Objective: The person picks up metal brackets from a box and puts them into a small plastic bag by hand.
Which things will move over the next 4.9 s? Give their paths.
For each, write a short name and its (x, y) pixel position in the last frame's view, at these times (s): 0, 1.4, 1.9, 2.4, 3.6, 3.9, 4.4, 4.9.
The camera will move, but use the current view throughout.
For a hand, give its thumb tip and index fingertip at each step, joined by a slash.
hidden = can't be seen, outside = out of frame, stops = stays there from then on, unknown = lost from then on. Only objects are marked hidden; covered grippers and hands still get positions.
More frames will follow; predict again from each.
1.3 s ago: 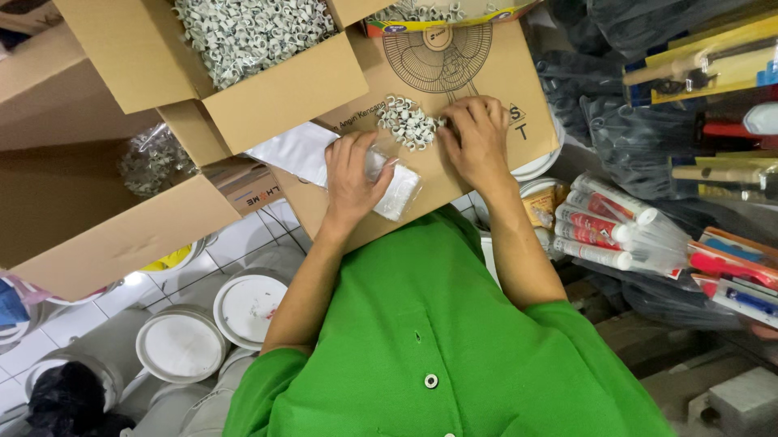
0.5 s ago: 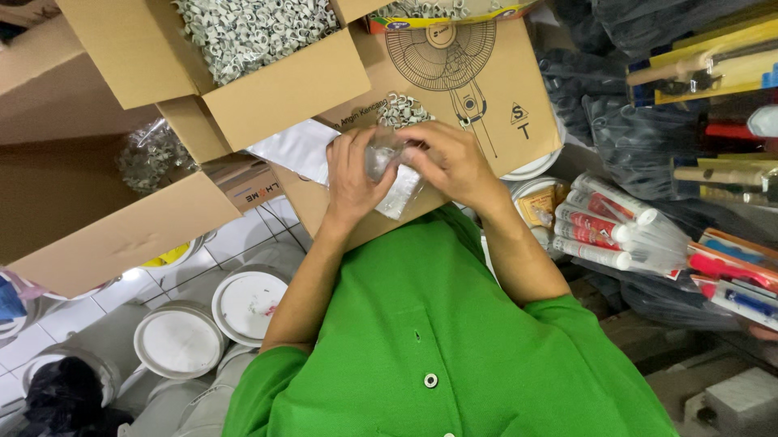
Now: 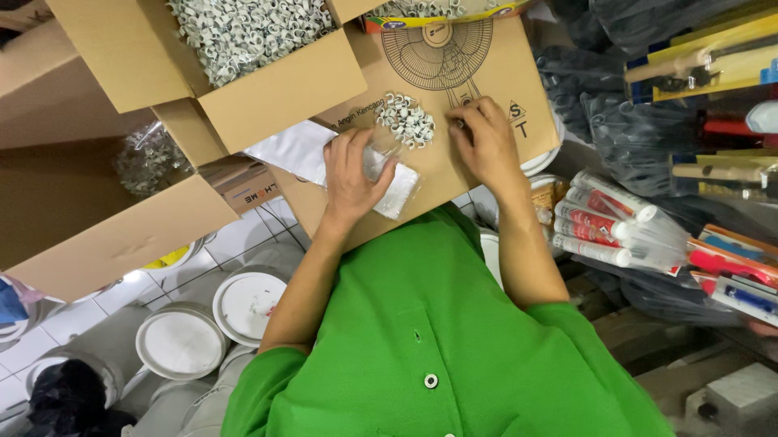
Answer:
right hand: (452, 129)/(451, 113) (427, 133)/(426, 121) (398, 155)/(393, 142) (394, 153)/(383, 137) (427, 141)/(425, 119) (426, 135)/(426, 110) (437, 127)/(436, 115) (421, 139)/(420, 125)

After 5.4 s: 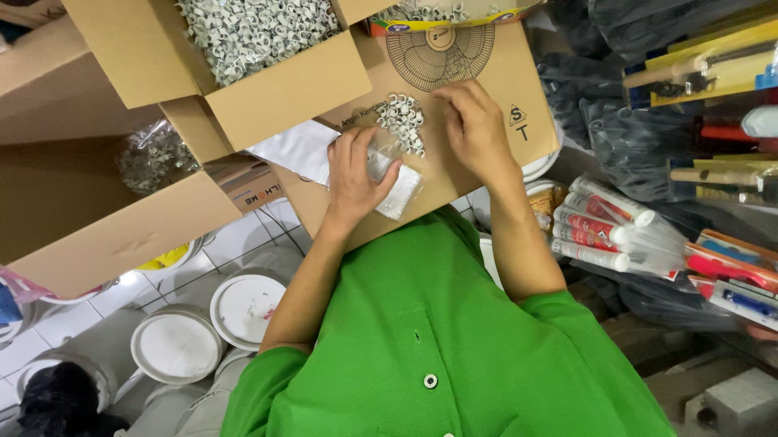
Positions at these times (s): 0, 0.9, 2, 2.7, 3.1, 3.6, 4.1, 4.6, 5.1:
small grey-white bracket: hidden (438, 121) (401, 154) hidden hidden hidden hidden hidden hidden
small grey-white bracket: hidden hidden hidden hidden (420, 110) (413, 111) (401, 139) hidden hidden
right hand: (450, 109)/(437, 89) (437, 127)/(440, 117) (402, 160)/(402, 148) (422, 125)/(397, 105) (418, 118)/(422, 107) (414, 117)/(411, 104) (409, 147)/(401, 130) (438, 124)/(432, 101) (407, 125)/(405, 109)

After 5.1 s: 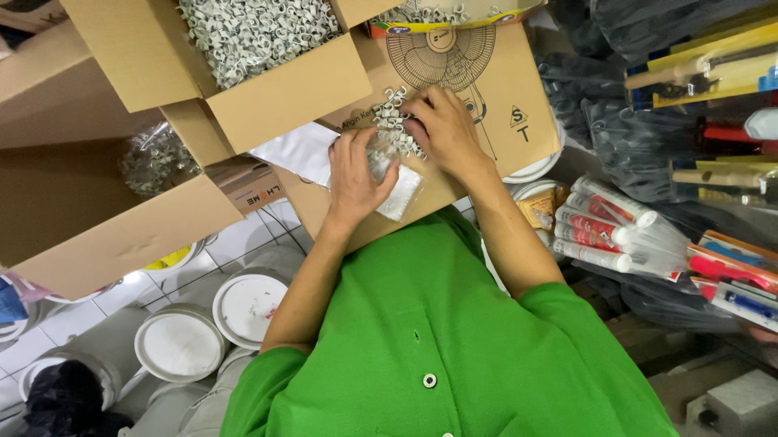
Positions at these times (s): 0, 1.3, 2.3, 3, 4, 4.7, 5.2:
small grey-white bracket: hidden hidden (424, 118) (397, 145) hidden hidden hidden
small grey-white bracket: hidden hidden hidden hidden hidden (421, 126) (403, 151)
right hand: (408, 126)/(406, 110) (437, 108)/(423, 92) (427, 123)/(433, 115) (415, 149)/(403, 139) (408, 129)/(399, 114) (420, 134)/(421, 120) (407, 153)/(397, 139)

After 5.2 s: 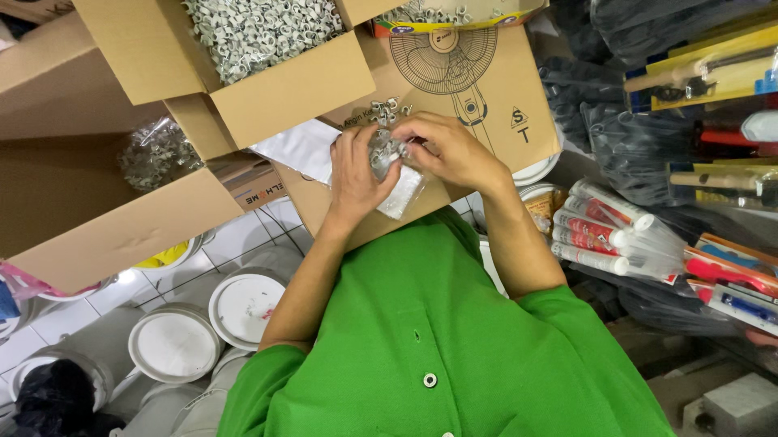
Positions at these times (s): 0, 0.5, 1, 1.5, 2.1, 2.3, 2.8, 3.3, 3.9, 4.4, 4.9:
small grey-white bracket: hidden hidden (419, 144) (421, 139) (422, 138) (421, 133) (404, 128) hidden hidden hidden hidden
right hand: (407, 149)/(397, 135) (424, 132)/(423, 124) (416, 157)/(414, 134) (432, 139)/(432, 131) (423, 148)/(424, 130) (425, 143)/(429, 125) (408, 138)/(411, 124) (402, 137)/(391, 126) (416, 123)/(413, 98) (420, 125)/(420, 111) (418, 134)/(420, 118)

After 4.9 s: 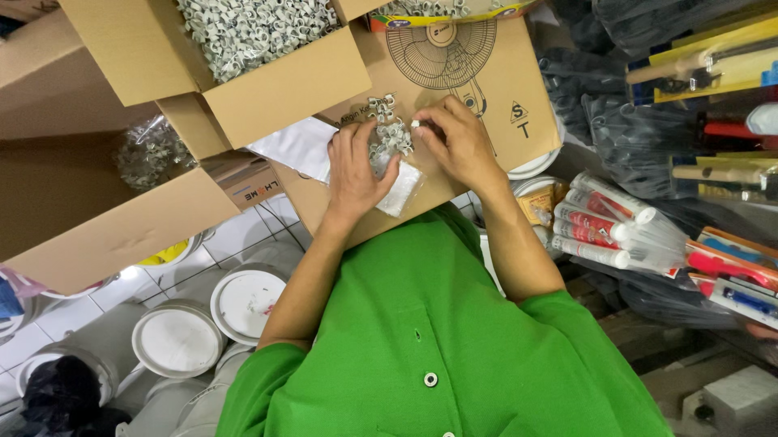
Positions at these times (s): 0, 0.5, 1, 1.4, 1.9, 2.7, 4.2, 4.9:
small clear plastic bag: (385, 146) (385, 148) (384, 148) (408, 129) (437, 116) (428, 124) (428, 121) (431, 132)
left hand: (396, 158)/(372, 119) (396, 159)/(373, 121) (397, 161)/(374, 120) (407, 155)/(380, 110) (430, 153)/(410, 86) (415, 115)/(423, 119) (401, 141)/(412, 114) (413, 132)/(412, 123)
right hand: (418, 133)/(420, 117) (422, 145)/(416, 127) (398, 149)/(398, 140) (427, 129)/(431, 121) (469, 139)/(460, 125) (449, 117)/(451, 114) (451, 139)/(443, 116) (446, 132)/(446, 122)

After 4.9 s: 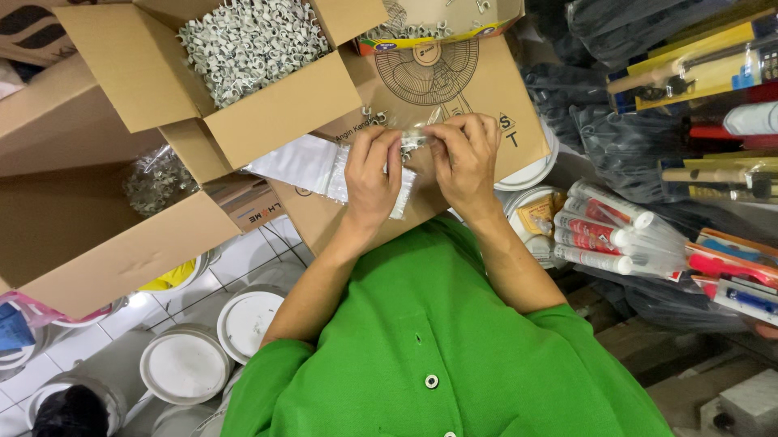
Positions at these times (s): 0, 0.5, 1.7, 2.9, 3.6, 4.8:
small clear plastic bag: (415, 138) (412, 156) (377, 194) (427, 179) (417, 174) (265, 180)
left hand: (398, 139)/(396, 130) (396, 146)/(395, 143) (361, 197)/(359, 173) (408, 178)/(410, 163) (402, 184)/(401, 166) (256, 196)/(254, 177)
right hand: (430, 138)/(428, 128) (428, 139)/(427, 135) (397, 192)/(389, 166) (432, 184)/(432, 157) (433, 174)/(435, 159) (278, 188)/(280, 161)

